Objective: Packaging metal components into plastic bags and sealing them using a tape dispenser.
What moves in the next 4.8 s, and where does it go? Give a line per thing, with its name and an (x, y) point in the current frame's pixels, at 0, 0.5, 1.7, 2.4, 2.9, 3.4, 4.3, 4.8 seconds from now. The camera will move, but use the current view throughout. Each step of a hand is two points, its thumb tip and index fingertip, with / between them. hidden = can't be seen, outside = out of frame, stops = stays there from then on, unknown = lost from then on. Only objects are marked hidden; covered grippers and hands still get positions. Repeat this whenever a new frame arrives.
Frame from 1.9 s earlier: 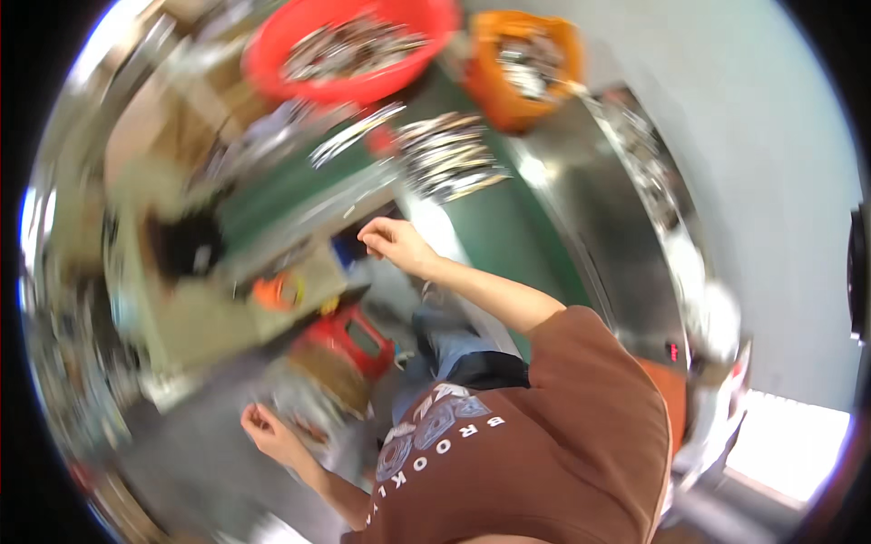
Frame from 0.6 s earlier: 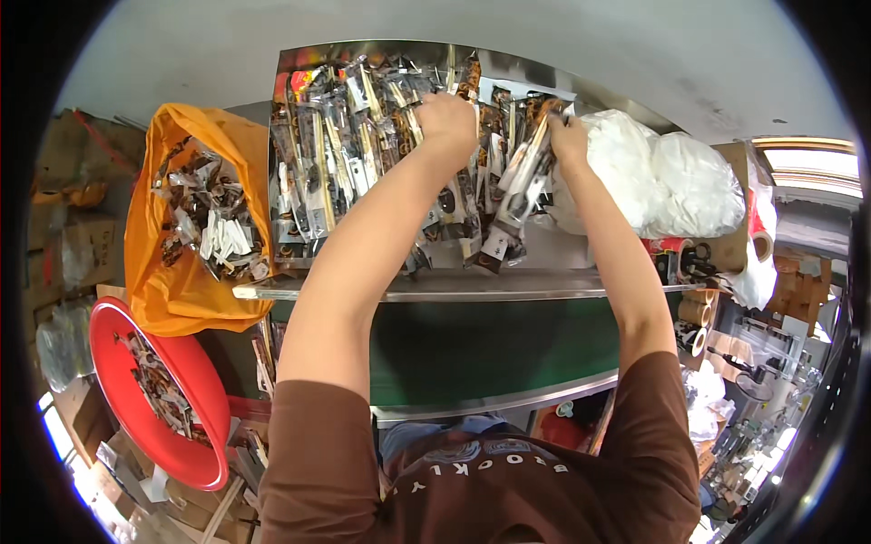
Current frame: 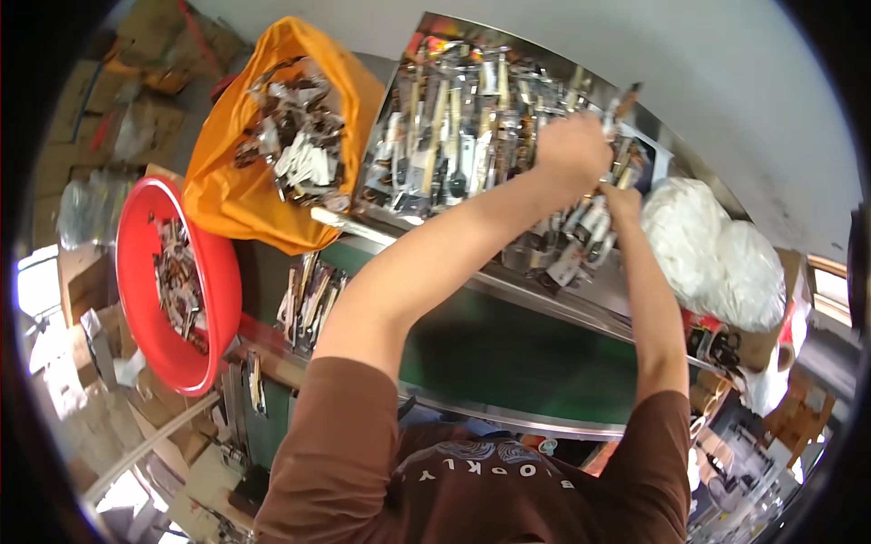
bundle of wrapped cutlery packets: (592, 224) (618, 161) (487, 388) (496, 353) (395, 449) outside hidden hidden
clear plastic bag of cutlery packets: (407, 513) (407, 513) (407, 513) (407, 513) (407, 513) (396, 511) (386, 537) (386, 537)
left hand: (613, 147)/(594, 142) (435, 132)/(403, 112) (481, 406)/(477, 384) (502, 353)/(495, 335) (410, 456)/(390, 449) (446, 525)/(456, 519) (444, 524)/(444, 536) (352, 493)/(344, 485)
right hand: (611, 188)/(620, 195) (621, 135)/(626, 133) (493, 391)/(494, 385) (498, 333)/(498, 325) (394, 453)/(390, 441) outside (368, 536)/(360, 532) (535, 141)/(592, 136)

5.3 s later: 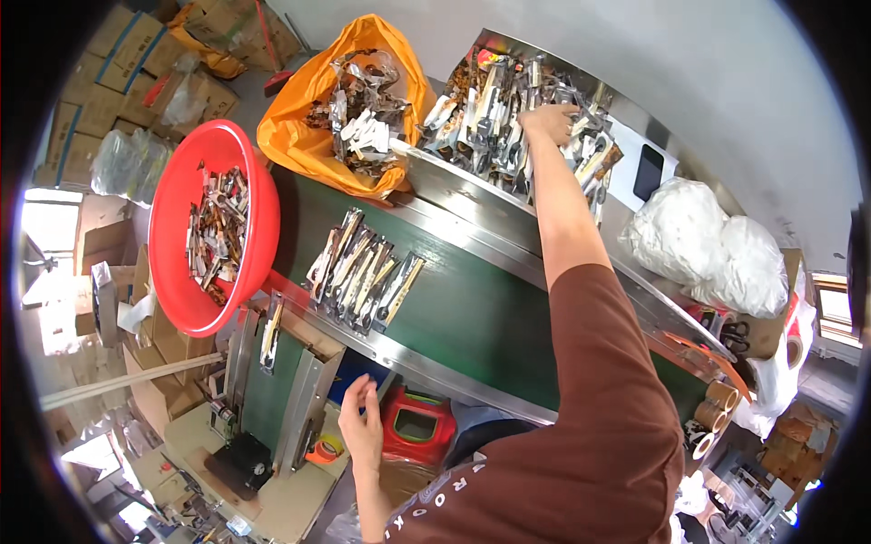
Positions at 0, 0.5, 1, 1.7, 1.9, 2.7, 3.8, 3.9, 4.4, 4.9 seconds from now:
bundle of wrapped cutlery packets: (547, 143) (664, 153) (526, 337) (519, 338) (519, 338) (519, 338) (518, 341) (519, 341) (489, 362) (489, 362)
wrapped cutlery packet: hidden hidden (545, 208) (518, 215) (558, 140) (611, 205) hidden hidden hidden hidden
wrapped cutlery packet: hidden hidden hidden hidden hidden hidden (460, 308) (454, 309) (438, 314) (386, 336)
wrapped cutlery packet: hidden hidden hidden hidden hidden hidden (480, 322) (480, 322) (485, 320) (507, 311)
left hand: (370, 390)/(364, 379) (527, 263)/(503, 188) (521, 331)/(519, 331) (498, 330)/(494, 313) (500, 322)/(497, 308) (180, 257)/(172, 257) (455, 323)/(457, 323) (451, 323)/(455, 324) (450, 327)/(449, 323) (398, 334)/(391, 327)
right hand: (525, 112)/(580, 112) (665, 117)/(667, 110) (531, 325)/(536, 318) (557, 216)/(553, 204) (585, 169)/(589, 157) (610, 241)/(592, 242) (527, 332)/(552, 322) (511, 327)/(527, 323) (494, 307)/(486, 310) (525, 306)/(521, 305)

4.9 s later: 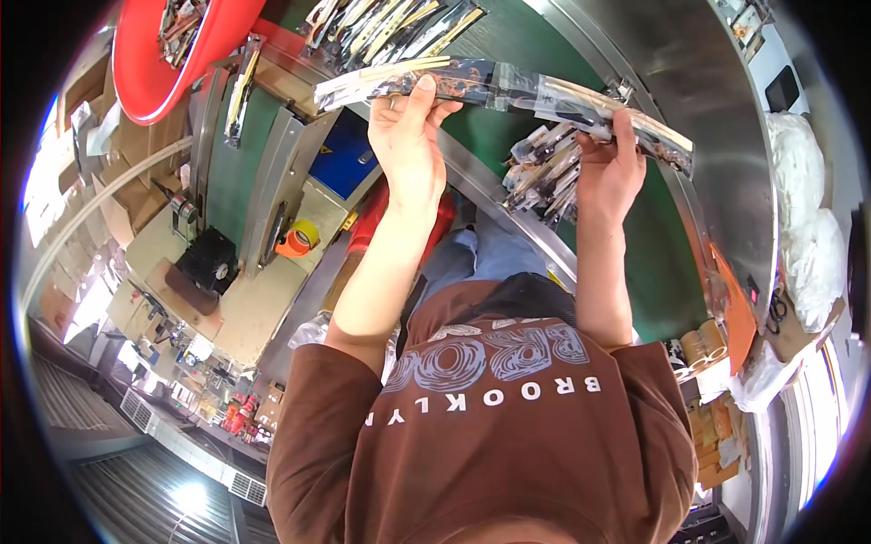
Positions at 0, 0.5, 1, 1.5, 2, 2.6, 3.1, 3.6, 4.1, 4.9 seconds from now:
bundle of wrapped cutlery packets: (548, 169) (548, 169) (579, 155) (591, 108) (590, 114) (588, 138) (582, 182) (582, 182) (591, 121) (465, 132)
wrapped cutlery packet: (596, 112) (628, 130) hidden hidden hidden hidden hidden hidden hidden hidden
wrapped cutlery packet: hidden hidden hidden hidden (718, 2) (640, 156) (636, 133) (660, 137) hidden hidden
left hand: (427, 81)/(417, 72) (436, 76)/(420, 61) (551, 157)/(543, 102) (574, 133)/(541, 72) (554, 125)/(539, 82) (676, 130)/(674, 129) (491, 108)/(527, 44) (572, 99)/(587, 66) (597, 133)/(579, 91) (499, 176)/(438, 135)
right hand: (626, 117)/(619, 113) (654, 146)/(648, 141) (601, 170)/(620, 179) (611, 144)/(612, 134) outside/(729, 13) (717, 79)/(686, 57) (770, 154)/(746, 125) (745, 145)/(714, 131) (610, 126)/(620, 133) (475, 122)/(462, 121)

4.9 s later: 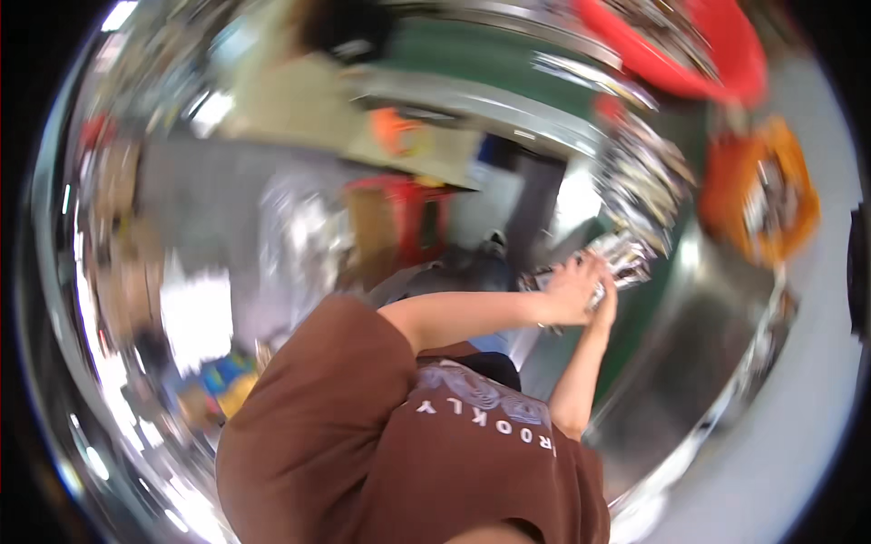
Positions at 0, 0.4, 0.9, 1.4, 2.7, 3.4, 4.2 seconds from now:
bundle of wrapped cutlery packets: (599, 272) (270, 175) (326, 266) (332, 250) hidden hidden hidden
clear plastic bag of cutlery packets: (302, 245) (302, 245) (312, 255) (323, 246) (315, 249) (249, 361) (179, 381)
left hand: (584, 311)/(595, 257) (269, 235)/(245, 226) (304, 306)/(312, 297) (292, 319)/(307, 305) (294, 308)/(300, 315) (234, 437)/(236, 421) (179, 423)/(180, 412)
right hand: (604, 274)/(590, 259) (287, 187)/(285, 174) (314, 244)/(312, 258) (322, 230)/(291, 213) (283, 201)/(277, 189) (191, 311)/(200, 313) (158, 361)/(162, 363)

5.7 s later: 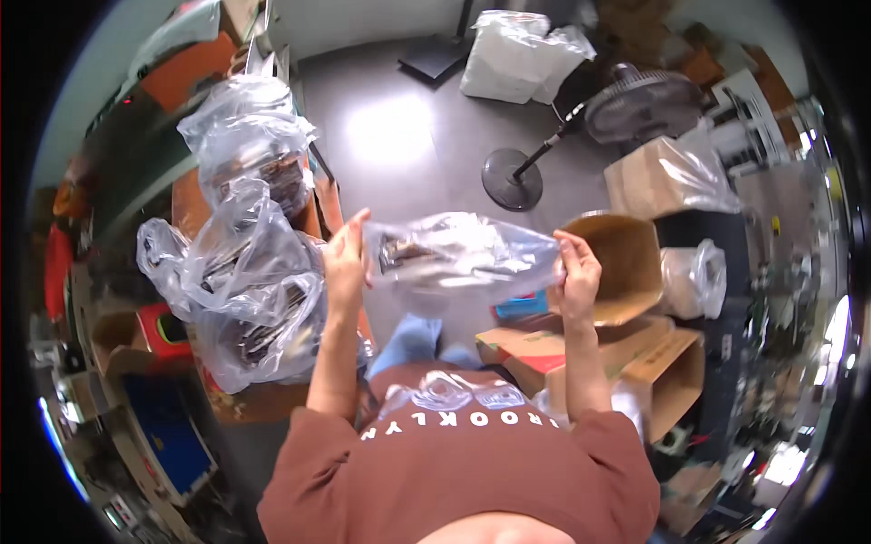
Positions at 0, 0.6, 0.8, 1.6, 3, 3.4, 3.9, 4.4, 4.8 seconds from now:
clear plastic bag of cutlery packets: (460, 258) (470, 44) (461, 11) (444, 28) stops
handful of wrapped cutlery packets: hidden hidden hidden hidden hidden (446, 41) (445, 30) (423, 5) (408, 12)
left hand: (360, 220)/(374, 213) (412, 15)/(417, 22) outside (426, 15)/(424, 18) (445, 26)/(448, 25) (447, 38)/(438, 45) (446, 24)/(447, 34) (427, 7)/(427, 15) (410, 10)/(411, 15)
right hand: (569, 240)/(558, 235) (530, 47)/(522, 51) (510, 19)/(503, 23) (468, 43)/(464, 47) (444, 32)/(449, 27) (445, 39)/(453, 35) (445, 26)/(448, 29) (427, 2)/outside (448, 25)/(447, 25)

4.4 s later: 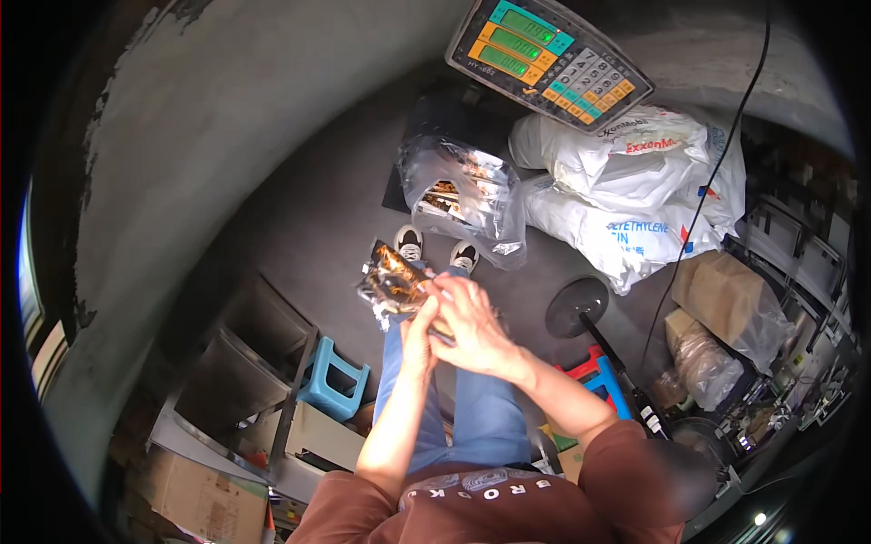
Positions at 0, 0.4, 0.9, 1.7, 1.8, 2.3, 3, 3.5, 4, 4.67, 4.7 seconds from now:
handful of wrapped cutlery packets: (415, 292) (392, 326) (403, 333) (419, 297) (418, 296) (385, 329) (397, 336) (397, 334) (400, 333) (400, 357) (400, 356)
left hand: (432, 301)/(431, 283) (393, 320)/(399, 313) (412, 331)/(419, 324) (433, 336)/(422, 294) (432, 333)/(420, 293) (380, 332)/(380, 311) (397, 337)/(396, 313) (394, 337)/(393, 315) (394, 339)/(398, 314) (394, 360)/(404, 309) (392, 361)/(406, 309)
right hand: (435, 333)/(434, 283) (474, 217)/(470, 210) (457, 200)/(461, 182) (433, 330)/(442, 287) (422, 334)/(437, 289) (472, 211)/(465, 204) (447, 220)/(438, 215) (450, 203)/(452, 197) (467, 229)/(471, 212) (399, 361)/(413, 291) (407, 343)/(415, 285)

